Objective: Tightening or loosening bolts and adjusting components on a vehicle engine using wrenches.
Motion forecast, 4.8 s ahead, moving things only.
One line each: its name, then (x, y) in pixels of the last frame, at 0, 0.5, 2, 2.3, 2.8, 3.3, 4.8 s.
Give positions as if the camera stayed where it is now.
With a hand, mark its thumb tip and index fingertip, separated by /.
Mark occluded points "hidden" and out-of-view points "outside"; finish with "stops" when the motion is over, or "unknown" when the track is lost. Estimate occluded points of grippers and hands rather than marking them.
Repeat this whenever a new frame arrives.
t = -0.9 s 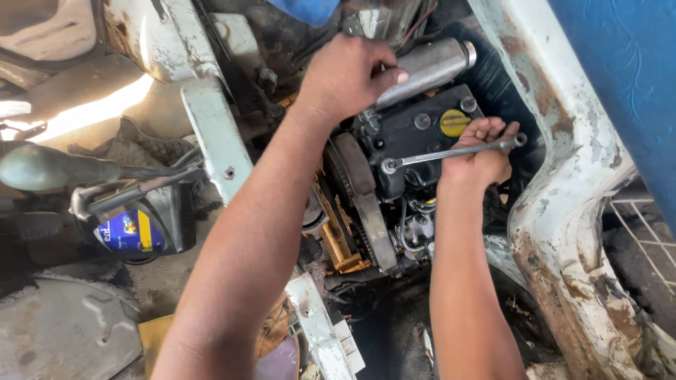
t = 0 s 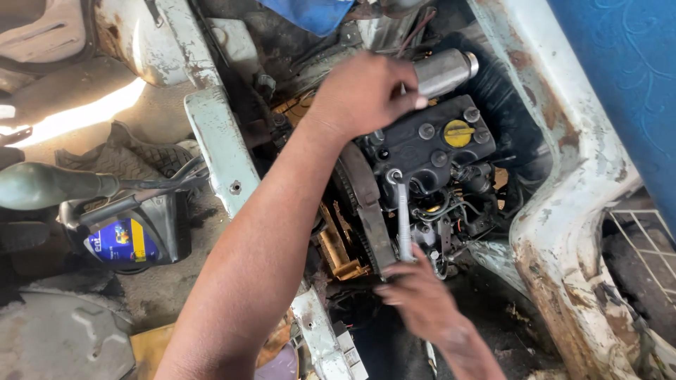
silver ring wrench: (404, 227) (461, 174) (458, 153) (454, 130) (379, 155) (416, 223) (365, 194)
valve cover bolt: (395, 175) (394, 173) (395, 171) (398, 168) (408, 172) (398, 169) (401, 170)
left hand: (424, 93)/(408, 86) (420, 111)/(415, 97) (426, 63)/(409, 59) (425, 58)/(408, 51) (429, 28)/(403, 22) (424, 34)/(394, 37) (426, 33)/(397, 35)
right hand: (385, 284)/(380, 287) (521, 169)/(492, 168) (510, 131)/(499, 117) (480, 85)/(504, 77) (301, 151)/(307, 125) (421, 285)/(414, 283) (314, 249)/(319, 243)

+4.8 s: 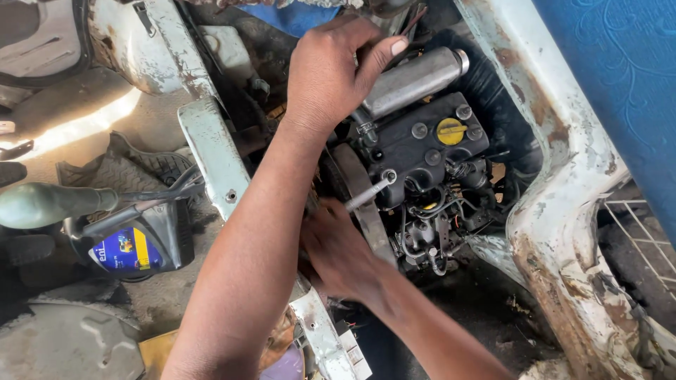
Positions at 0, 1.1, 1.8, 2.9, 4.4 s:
silver ring wrench: (355, 202) (451, 189) (344, 190) (463, 160) (505, 336)
valve cover bolt: (390, 176) (387, 176) (379, 184) (402, 171) (417, 159)
left hand: (403, 44)/(376, 45) (403, 49)/(377, 55) (387, 43)/(362, 48) (396, 183)/(401, 161) (430, 168)/(418, 148)
right hand: (307, 259)/(311, 253) (495, 182)/(517, 182) (286, 219)/(290, 208) (500, 153)/(490, 153) (472, 342)/(461, 331)

